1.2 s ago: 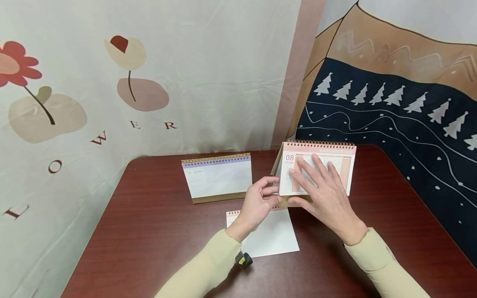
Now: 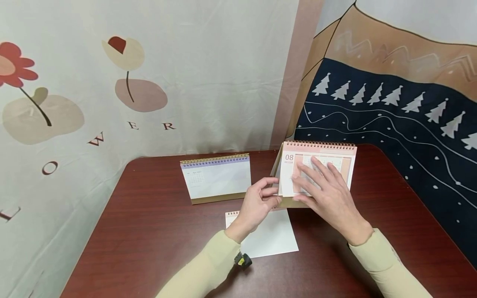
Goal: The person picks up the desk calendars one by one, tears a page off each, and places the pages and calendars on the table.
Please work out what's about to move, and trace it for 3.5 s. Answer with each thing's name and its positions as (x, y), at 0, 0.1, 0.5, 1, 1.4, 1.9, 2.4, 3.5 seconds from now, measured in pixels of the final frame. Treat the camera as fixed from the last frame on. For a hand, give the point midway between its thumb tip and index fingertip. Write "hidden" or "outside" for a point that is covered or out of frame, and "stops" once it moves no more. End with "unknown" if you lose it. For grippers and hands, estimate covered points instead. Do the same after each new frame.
pink August calendar page: (317, 170) (318, 170) (316, 169) (315, 168) (314, 167) (314, 165) (313, 161) (323, 158)
right hand: (288, 188) (289, 189) (291, 190) (295, 191) (297, 190) (303, 183) (317, 173) (335, 145)

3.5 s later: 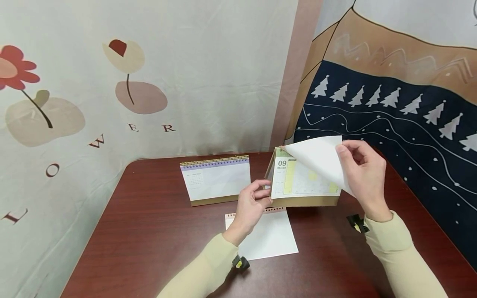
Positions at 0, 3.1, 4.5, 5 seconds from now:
spiral desk calendar with month grids: (306, 177) (289, 185) (287, 174) (286, 172)
pink August calendar page: (322, 159) (400, 114) (358, 178) (355, 195)
left hand: (266, 193) (248, 204) (251, 195) (252, 193)
right hand: (334, 147) (435, 107) (381, 172) (372, 190)

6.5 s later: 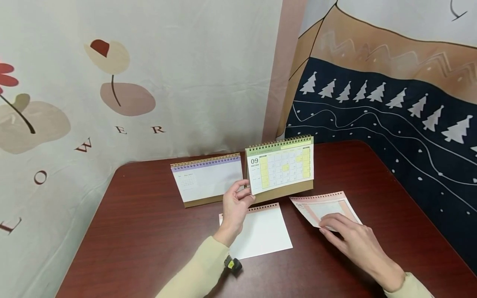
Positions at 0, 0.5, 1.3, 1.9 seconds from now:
right hand: (315, 230) (312, 236) (308, 242) (304, 237)

